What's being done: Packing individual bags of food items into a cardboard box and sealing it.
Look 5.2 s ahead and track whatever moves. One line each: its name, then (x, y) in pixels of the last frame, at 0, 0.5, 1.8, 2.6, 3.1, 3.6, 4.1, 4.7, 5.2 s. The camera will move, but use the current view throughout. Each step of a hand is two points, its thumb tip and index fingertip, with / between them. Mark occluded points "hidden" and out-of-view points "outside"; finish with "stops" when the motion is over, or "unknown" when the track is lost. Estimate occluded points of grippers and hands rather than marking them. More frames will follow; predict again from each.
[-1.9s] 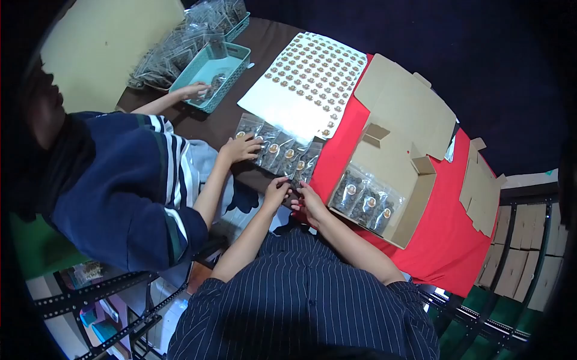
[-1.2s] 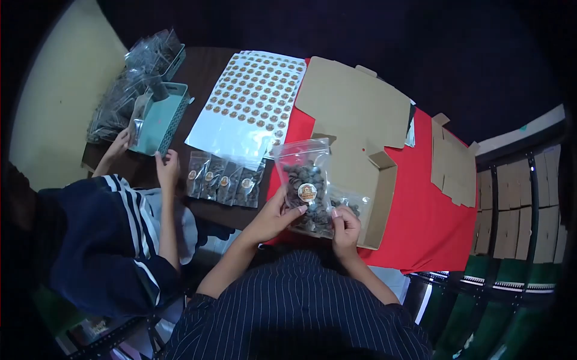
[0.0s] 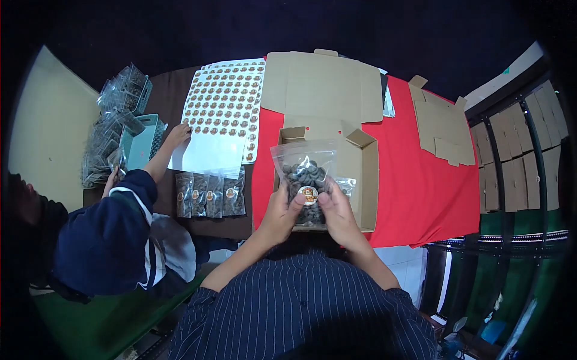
clear zip bag of dark snacks with round sticker: (307, 186) (311, 195) (306, 238) (304, 214) (313, 218) (338, 191) (345, 222) (342, 209) (381, 184)
left hand: (301, 191)/(301, 172) (308, 198)/(308, 186) (296, 206)/(305, 203) (311, 221)/(303, 197) (298, 214)/(305, 208) (323, 198)/(318, 163) (339, 209)/(336, 199) (319, 192)/(334, 195) (347, 217)/(352, 209)
right hand: (320, 190)/(314, 179) (319, 197)/(315, 191) (323, 212)/(309, 210) (307, 207)/(314, 184) (323, 208)/(311, 206) (345, 187)/(343, 168) (349, 194)/(357, 175) (349, 217)/(351, 182) (382, 185)/(390, 177)

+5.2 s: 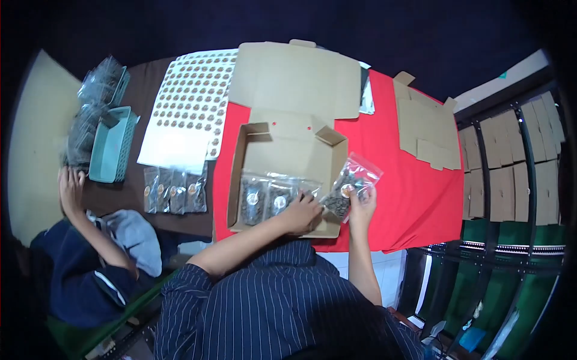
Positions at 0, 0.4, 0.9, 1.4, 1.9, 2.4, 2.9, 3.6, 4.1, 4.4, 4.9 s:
clear zip bag of dark snacks with round sticker: (349, 187) (343, 191) (326, 193) (306, 207) (304, 209) (310, 203) (284, 206) (284, 206) hidden hidden hidden
clear zip bag of dark snacks with round sticker: (196, 192) (196, 192) (196, 192) (196, 192) (196, 192) (196, 192) (203, 190) (209, 180) (253, 178) (272, 184) (272, 195)
clear zip bag of dark snacks with round sticker: (178, 193) (178, 193) (178, 193) (178, 193) (178, 193) (178, 193) (178, 193) (203, 201) stops
clear zip bag of dark snacks with round sticker: (163, 191) (163, 191) (163, 191) (163, 191) (163, 191) (163, 191) (163, 191) (189, 199) stops
clear zip bag of dark snacks with round sticker: (151, 190) (151, 190) (151, 190) (151, 190) (151, 190) (151, 190) (150, 189) (175, 193) (173, 197) stops
clear zip bag of dark snacks with round sticker: (307, 196) (306, 198) (291, 198) (288, 206) (286, 206) (286, 206) (286, 206) (286, 206) hidden hidden hidden
left hand: (313, 219)/(319, 210) (314, 222)/(312, 214) (303, 221)/(301, 214) (292, 213)/(287, 186) (271, 213)/(259, 188) (233, 203)/(228, 185) (156, 200)/(151, 195) (190, 200)/(174, 187) (214, 178)/(213, 158) (268, 186)/(269, 170) (264, 201)/(267, 188)
right hand: (350, 188)/(361, 180) (343, 191)/(354, 181) (323, 193)/(333, 182) (309, 200)/(315, 193) (296, 214)/(311, 191) (302, 211)/(322, 188) (208, 203)/(206, 191) (214, 195)/(213, 188) (266, 197)/(267, 196) (287, 199)/(319, 172) (271, 202)/(267, 191)

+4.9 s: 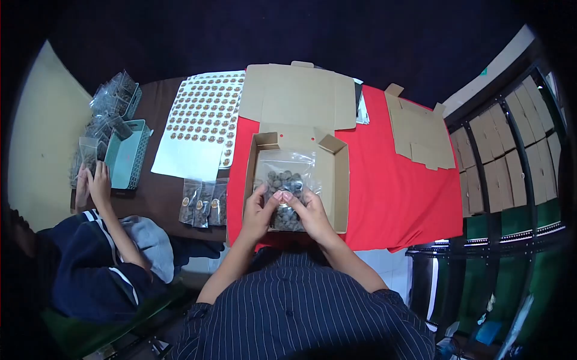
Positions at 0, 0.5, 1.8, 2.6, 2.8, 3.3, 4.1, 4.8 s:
clear zip bag of dark snacks with round sticker: (288, 191) (306, 188) (301, 208) (306, 192) (307, 191) (307, 211) (295, 193) (299, 212)
left hand: (282, 195)/(283, 185) (295, 189)/(295, 182) (299, 193)/(298, 187) (310, 206)/(307, 181) (318, 213)/(310, 183) (296, 206)/(293, 201) (281, 194)/(276, 174) (296, 200)/(293, 190)
right hand: (288, 195)/(283, 188) (312, 187)/(302, 181) (310, 192)/(306, 191) (310, 189)/(309, 169) (309, 187)/(312, 166) (308, 202)/(310, 197) (315, 186)/(306, 179) (314, 191)/(313, 193)

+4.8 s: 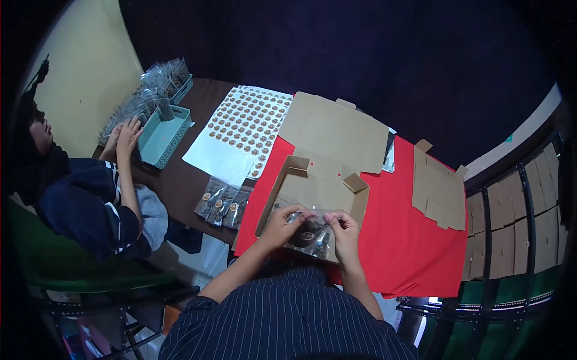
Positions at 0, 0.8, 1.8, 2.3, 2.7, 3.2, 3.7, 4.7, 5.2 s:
clear zip bag of dark snacks with round sticker: hidden hidden (325, 230) (321, 232) (318, 233) (313, 235) stops
clear zip bag of dark snacks with round sticker: (311, 233) (316, 225) (358, 230) (332, 240) (336, 235) (333, 241) (338, 236) (338, 243) (338, 243)
clear zip bag of dark snacks with round sticker: (235, 208) (235, 208) (235, 208) (235, 208) (235, 208) (235, 208) (235, 208) (241, 215) (255, 205)
clear zip bag of dark snacks with round sticker: (220, 204) (220, 204) (220, 204) (220, 204) (220, 204) (220, 204) (220, 204) (220, 204) (240, 215)
clear zip bag of dark snacks with round sticker: (207, 197) (207, 197) (207, 197) (207, 197) (207, 197) (207, 197) (207, 197) (211, 200) (227, 209)
clear zip bag of dark snacks with round sticker: hidden hidden hidden (202, 186) (202, 186) (202, 186) (202, 186) (199, 193) (213, 199)
clear zip bag of dark snacks with round sticker: (306, 232) (306, 232) (306, 232) (306, 232) (306, 215) (299, 227) (301, 230) (305, 235) (305, 235)
left hand: (311, 222)/(311, 212) (315, 220)/(312, 210) (328, 254)/(328, 248) (325, 248)/(331, 237) (319, 242)/(328, 228) (304, 241)/(309, 220) (293, 227)/(297, 210) (213, 204)/(200, 193) (232, 214)/(217, 199)
right hand: (329, 217)/(327, 219) (317, 223)/(315, 216) (359, 234)/(374, 223) (335, 243)/(344, 228) (327, 244)/(334, 233) (330, 227)/(340, 214) (316, 222)/(322, 208) (235, 217)/(253, 213) (251, 214)/(269, 195)

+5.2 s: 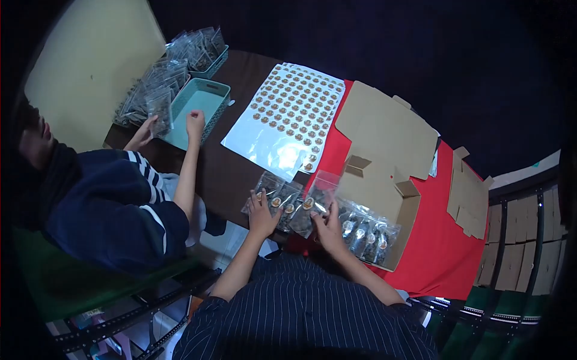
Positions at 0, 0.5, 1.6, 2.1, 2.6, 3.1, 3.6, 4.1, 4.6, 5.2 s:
clear zip bag of dark snacks with round sticker: (314, 203) (345, 209) (360, 201) (363, 217) (363, 222) (367, 221) (377, 221) (367, 236) (361, 215) (354, 217)
left hand: (280, 207)/(263, 190) (343, 207)/(341, 196) (353, 204)/(347, 192) (352, 201)/(355, 200) (366, 200)/(365, 202) (367, 195)/(368, 195) (377, 222)/(378, 212) (367, 229)/(371, 224) (355, 221)/(352, 195) (358, 202)/(359, 198)
right hand: (313, 215)/(331, 194) (346, 217)/(351, 202) (360, 205)/(358, 200) (380, 205)/(375, 199) (378, 214)/(372, 211) (390, 217)/(380, 206) (386, 215)/(394, 214) (383, 231)/(381, 229) (378, 215)/(373, 210) (368, 201)/(372, 201)

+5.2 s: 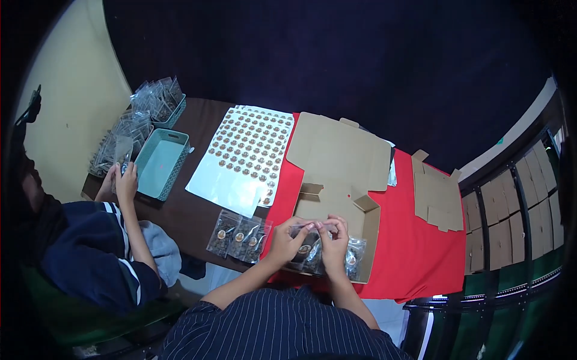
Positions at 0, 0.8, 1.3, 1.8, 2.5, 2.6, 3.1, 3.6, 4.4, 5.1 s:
clear zip bag of dark snacks with round sticker: (309, 242) (312, 237) (315, 232) (315, 240) (327, 215) (317, 217) stops
clear zip bag of dark snacks with round sticker: (255, 241) (255, 241) (255, 241) (255, 241) (255, 241) (255, 241) (255, 241) (257, 244) (273, 242) (294, 233)
clear zip bag of dark snacks with round sticker: (240, 238) (240, 238) (240, 238) (240, 238) (240, 238) (240, 238) (240, 238) (240, 238) (254, 244) (252, 244)
clear zip bag of dark snacks with round sticker: (223, 233) (223, 233) (223, 233) (223, 233) (223, 233) (223, 233) (223, 233) (228, 232) (241, 235) (240, 238)
left hand: (310, 227)/(311, 224) (306, 222)/(307, 212) (311, 241)/(310, 230) (307, 241)/(309, 236) (321, 235)/(321, 210) (318, 236)/(319, 213) (258, 220)/(258, 209) (225, 241)/(224, 235) (241, 234)/(240, 230) (292, 238)/(287, 221)
right hand: (321, 225)/(325, 224) (325, 228)/(319, 227) (321, 228)/(322, 219) (324, 242)/(316, 242) (341, 219)/(341, 217) (336, 221)/(338, 219) (300, 227)/(298, 214) (256, 262)/(258, 252) (285, 257)/(278, 249) (291, 240)/(296, 222)

